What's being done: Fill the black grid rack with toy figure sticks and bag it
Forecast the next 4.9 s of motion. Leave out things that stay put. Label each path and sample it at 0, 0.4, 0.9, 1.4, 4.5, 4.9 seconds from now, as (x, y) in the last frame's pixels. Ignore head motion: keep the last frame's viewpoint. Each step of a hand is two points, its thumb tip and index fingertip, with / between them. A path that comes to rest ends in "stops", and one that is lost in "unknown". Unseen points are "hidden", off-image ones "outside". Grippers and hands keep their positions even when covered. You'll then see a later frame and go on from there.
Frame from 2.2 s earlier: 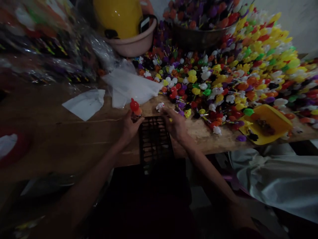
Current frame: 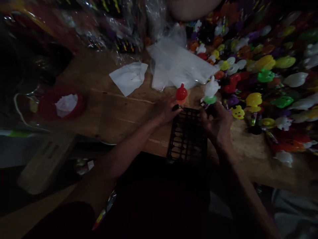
white figure stick with green base: (211, 90) (200, 98) (193, 96) (194, 101) stops
yellow figure stick: hidden (224, 126) (224, 126) (224, 126) (208, 103) hidden
left hand: (180, 108)/(181, 107) (181, 109)/(183, 104) (181, 110)/(182, 105) (181, 111)/(182, 108) (179, 107)/(185, 90) (211, 109)/(213, 102)
right hand: (201, 109)/(202, 108) (188, 106)/(189, 107) (187, 108)/(188, 110) (186, 109)/(186, 110) (196, 110)/(195, 111) unknown

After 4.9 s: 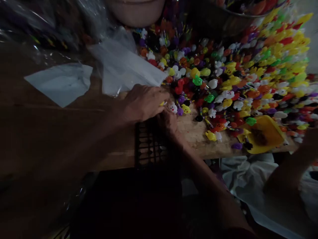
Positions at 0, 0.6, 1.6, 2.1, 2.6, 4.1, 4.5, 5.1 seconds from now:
black grid rack: (152, 143) (152, 143) (149, 140) (147, 142) (147, 142) (154, 139) (154, 137) (158, 132)
green figure stick with orange base: (197, 81) (197, 81) hidden hidden (167, 106) (178, 95) stops
white figure stick with red base: hidden hidden (220, 108) (220, 108) (220, 108) (220, 108) (205, 110) (170, 116)
left hand: (165, 108)/(166, 102) (170, 105)/(175, 97) (159, 134)/(162, 127) (168, 109)/(171, 104) (159, 103)/(166, 99) (175, 143)/(176, 138) (151, 141)/(155, 132) (140, 123)/(141, 115)

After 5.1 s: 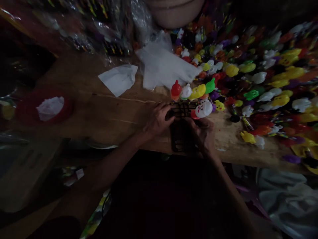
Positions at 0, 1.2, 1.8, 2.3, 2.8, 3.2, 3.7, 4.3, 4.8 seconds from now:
black grid rack: (185, 127) (181, 129) (180, 132) (183, 124) (185, 127) (184, 129) (186, 129) (184, 130) (180, 134)
green figure stick: (251, 95) (251, 95) (251, 95) (251, 85) (198, 116) (204, 114) (205, 109) (195, 100) (188, 103)
white figure stick with red base: (203, 110) (171, 103) (174, 103) (176, 96) (177, 100) (177, 100) (179, 100) (180, 100) (177, 102)
left hand: (171, 115)/(172, 108) (171, 114)/(171, 113) (176, 111)/(171, 111) (174, 109)/(174, 108) (174, 112)/(173, 112) stops
right hand: (188, 116)/(188, 116) (199, 115)/(195, 110) (261, 100)/(255, 103) (247, 90)/(247, 84) (210, 123)/(210, 119) (208, 123)/(207, 125) (200, 118)/(199, 119) (183, 108)/(183, 112) (182, 110)/(179, 113)

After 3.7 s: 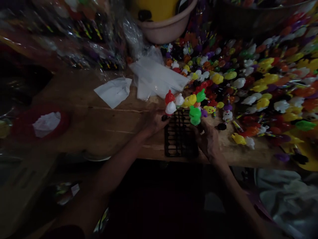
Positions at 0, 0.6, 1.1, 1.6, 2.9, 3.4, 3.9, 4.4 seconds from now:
black grid rack: (181, 134) (178, 135) (176, 139) hidden (178, 136) (177, 138) stops
green figure stick: (195, 116) (185, 108) (180, 110) stops
white figure stick with purple base: (228, 116) (228, 116) (228, 116) (228, 116) (204, 112) (196, 111) (189, 110) (194, 107)
right hand: (191, 124)/(191, 125) (175, 115)/(177, 119) (175, 118)/(173, 120) (180, 121)/(177, 118) (190, 117)/(189, 119) unknown

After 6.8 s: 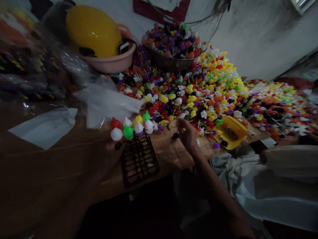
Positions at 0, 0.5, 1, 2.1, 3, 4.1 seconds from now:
black grid rack: (139, 159) (141, 153) (144, 153) (142, 152) (136, 156) (136, 155)
black figure stick: hidden hidden (181, 135) (150, 140) (144, 138) (137, 141)
left hand: (125, 143)/(119, 152) (125, 140)/(119, 145) (125, 143)/(118, 149) (123, 143)/(120, 146) (121, 152)/(119, 140) (125, 150)/(122, 149)
right hand: (179, 126)/(178, 121) (177, 112)/(180, 107) (180, 125)/(179, 126) (152, 146)/(154, 146) (133, 149)/(132, 151) (124, 147)/(131, 152)

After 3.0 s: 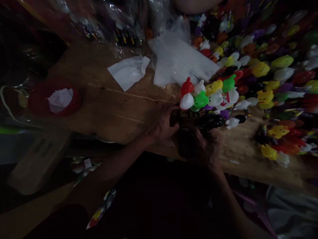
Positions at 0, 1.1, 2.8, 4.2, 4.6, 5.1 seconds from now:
black figure stick: (209, 121) (199, 121) (180, 111) (185, 111) stops
small yellow figure stick: hidden hidden (262, 120) (191, 120) (194, 118) (194, 118)
white figure stick with dark base: (232, 123) (232, 123) (232, 123) (232, 123) (231, 126) (224, 120)
left hand: (177, 123)/(180, 111) (181, 123)/(178, 121) (184, 119)/(183, 119) (202, 114)/(209, 98) (202, 111)/(206, 104) (198, 110)/(207, 97)
right hand: (193, 128)/(188, 128) (184, 121)/(187, 129) (284, 119)/(280, 117) (192, 110)/(188, 113) (245, 123)/(242, 114) (242, 131)/(235, 122)

